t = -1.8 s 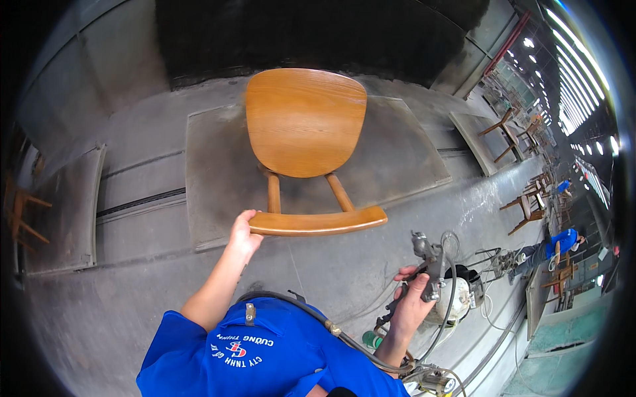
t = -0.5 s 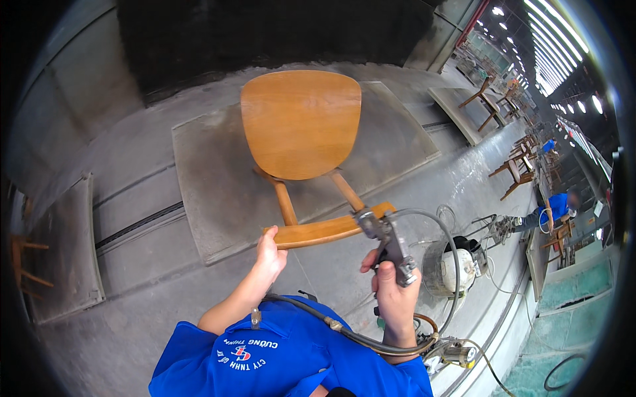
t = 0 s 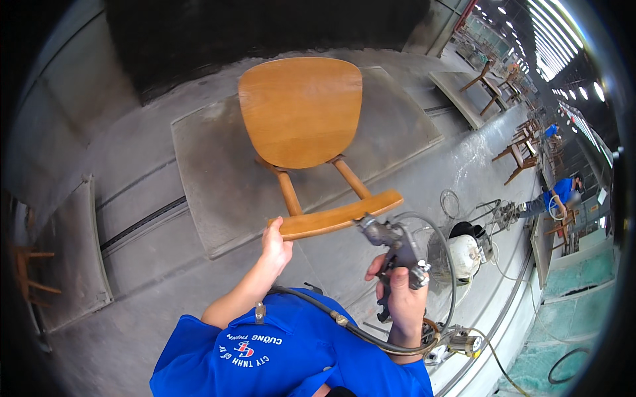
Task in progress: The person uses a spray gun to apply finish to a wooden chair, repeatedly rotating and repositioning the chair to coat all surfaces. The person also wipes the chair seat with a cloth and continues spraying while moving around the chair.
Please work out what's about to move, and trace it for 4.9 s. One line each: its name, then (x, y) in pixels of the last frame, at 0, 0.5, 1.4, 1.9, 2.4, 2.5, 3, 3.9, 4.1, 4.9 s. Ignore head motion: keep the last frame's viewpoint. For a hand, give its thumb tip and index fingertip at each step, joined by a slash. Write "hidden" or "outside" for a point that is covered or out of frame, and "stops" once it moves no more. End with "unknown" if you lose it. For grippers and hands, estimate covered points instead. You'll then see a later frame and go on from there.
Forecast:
wooden chair: (302, 124) (305, 121) (308, 120) (312, 127) (313, 125) (314, 124) (318, 118) (329, 121) (331, 120) (335, 92)
metal spray gun with hose: (397, 250) (419, 249) (430, 243) (395, 233) (396, 236) (416, 235) (426, 232) (447, 242) (446, 234) (513, 168)
left hand: (280, 218)/(279, 217) (282, 216)/(279, 216) (286, 218)/(285, 219) (294, 229)/(297, 232) (295, 228)/(299, 230) (295, 226)/(299, 228) (292, 214)/(296, 217) (295, 210)/(297, 211) (298, 212)/(300, 214) (311, 160)/(312, 156)
right hand: (401, 265)/(385, 252) (419, 261)/(401, 254) (423, 249)/(408, 250) (388, 239)/(379, 246) (384, 244)/(394, 230) (401, 241)/(411, 227) (416, 238)/(412, 231) (453, 252)/(434, 248) (451, 248)/(438, 240) (521, 185)/(499, 176)

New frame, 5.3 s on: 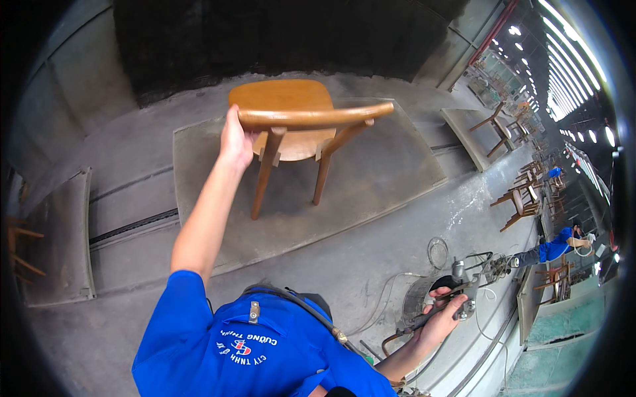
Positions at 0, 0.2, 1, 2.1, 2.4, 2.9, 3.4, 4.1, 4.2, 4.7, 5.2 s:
metal spray gun with hose: (460, 290) (449, 272) (449, 192) (426, 181) (419, 200) (430, 232) (423, 226) (420, 221) (420, 219) (411, 217) (287, 231)
notched cardboard pieces: hidden hidden hidden (311, 148) (309, 155) (311, 155) (309, 149) (311, 140) (313, 140) (309, 159) (231, 249)
left hand: (234, 107)/(249, 106) (227, 100)/(242, 98) (227, 150)/(224, 149) (308, 144)/(308, 142) (303, 146)/(300, 142) (305, 146)/(306, 144) (306, 138)/(307, 137) (313, 124)/(313, 121) (317, 124)/(316, 121) (297, 154)/(293, 150) (217, 251)/(222, 250)
right hand: (467, 295)/(450, 288) (458, 273)/(439, 270) (457, 190)/(444, 194) (439, 182)/(427, 187) (425, 197)/(415, 205) (436, 229)/(426, 236) (428, 223)/(419, 229) (424, 218)/(415, 224) (424, 216)/(415, 223) (414, 214)/(407, 221) (288, 224)/(285, 232)

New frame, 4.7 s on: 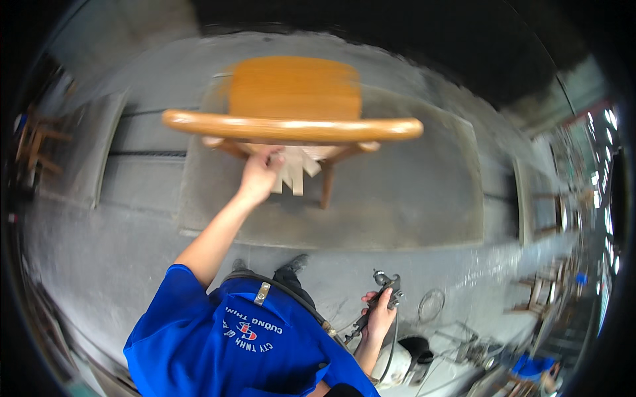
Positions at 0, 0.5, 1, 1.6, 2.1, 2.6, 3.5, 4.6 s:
metal spray gun with hose: (387, 290) (223, 246) (105, 231) (56, 232) (39, 231) (40, 201) (35, 186) (32, 221)
notched cardboard pieces: (295, 169) (119, 266) (49, 309) (33, 280) (38, 270) hidden hidden hidden
left hand: (280, 158)/(281, 151) (160, 233)/(169, 231) (92, 280)/(99, 276) (79, 284)/(81, 280) (74, 272)/(76, 270) (41, 236)/(44, 235) (31, 168)/(34, 167) (62, 190)/(63, 193)
right hand: (390, 290)/(380, 290) (221, 243)/(226, 244) (98, 227)/(110, 234) (53, 232)/(61, 237) (36, 230)/(42, 235) (37, 197)/(41, 203) (33, 181)/(38, 181) (29, 223)/(33, 224)

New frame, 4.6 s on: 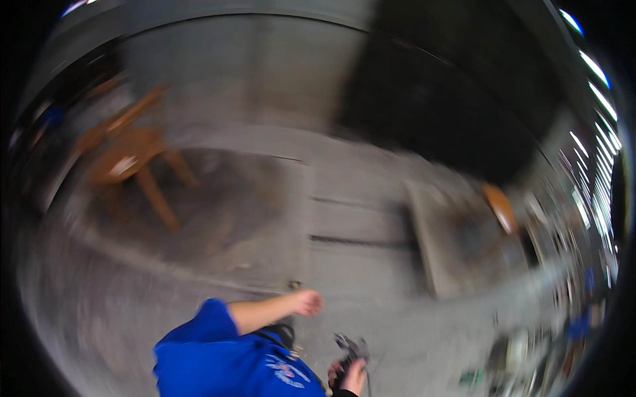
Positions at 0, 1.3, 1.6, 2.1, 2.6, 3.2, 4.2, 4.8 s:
wooden chair: (497, 210) (497, 210) (497, 210) (494, 210) (495, 218) (502, 221) (480, 197) (475, 192)
metal spray gun with hose: (350, 353) (517, 318) (527, 311) (539, 296) (545, 289) (547, 284) (545, 286) (548, 277)
left hand: (318, 294)/(320, 299) (486, 262)/(487, 268) (517, 236)/(517, 241) (534, 216)/(526, 216) (526, 210)/(521, 211) (531, 219)/(532, 214) (510, 162)/(505, 157) (500, 154)/(497, 149)
right hand: (363, 356)/(342, 359) (521, 320)/(510, 319) (531, 312)/(522, 313) (541, 296)/(534, 297) (548, 290)/(542, 294) (553, 285)/(544, 286) (550, 285)/(542, 288) (557, 278)/(548, 276)

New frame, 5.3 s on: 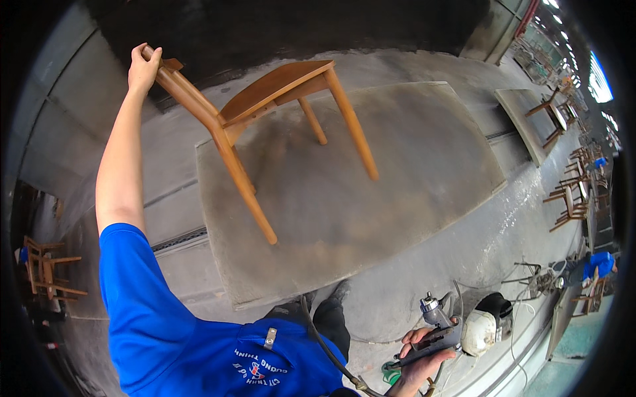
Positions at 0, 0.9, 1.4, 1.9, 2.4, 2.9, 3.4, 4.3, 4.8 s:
wooden chair: (270, 94) (236, 98) (226, 105) (245, 88) (245, 97) (240, 110) (302, 108) (382, 139) (382, 139)
metal spray gun with hose: (437, 332) (346, 240) (355, 264) (354, 218) (412, 260) (443, 185) (449, 273) (436, 374) outside
left hand: (159, 47)/(144, 44) (138, 43)/(133, 46) (135, 40)/(130, 41) (127, 40)/(121, 46) (124, 57)/(118, 54) (114, 82)/(109, 79) (156, 74)/(148, 68) (240, 278)/(239, 268) (223, 342)/(224, 343)
right hand: (456, 353)/(452, 316) (355, 247)/(347, 237) (358, 268)/(355, 260) (348, 234)/(360, 219) (419, 260)/(407, 262) (457, 186)/(438, 195) (462, 270)/(443, 278) (447, 386)/(425, 379) outside/(500, 391)

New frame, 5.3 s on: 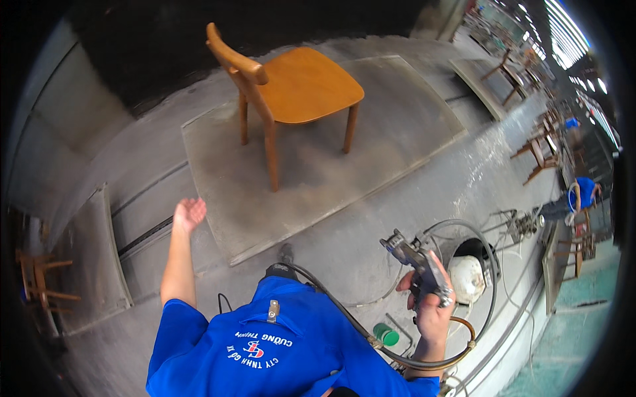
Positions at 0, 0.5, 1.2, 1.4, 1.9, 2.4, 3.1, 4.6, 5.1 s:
wooden chair: (301, 89) (303, 89) (287, 90) (290, 79) stops
metal spray gun with hose: (419, 264) (417, 251) (447, 261) (459, 254) (442, 261) (478, 274) (458, 268) (357, 382) (362, 379)
left hand: (186, 198)/(194, 199) (215, 42)/(232, 56) (274, 51)/(280, 65) (291, 92)/(298, 104) (240, 273)/(237, 280) (291, 248)/(288, 249) (269, 269)/(266, 271) (230, 267)/(230, 268) (232, 277)/(234, 280)
right hand: (431, 299)/(427, 252) (424, 256)/(408, 256) (467, 272)/(438, 261) (480, 275)/(446, 253) (454, 265)/(435, 266) (495, 294)/(477, 263) (475, 283)/(446, 272) outside/(365, 367) outside/(390, 359)

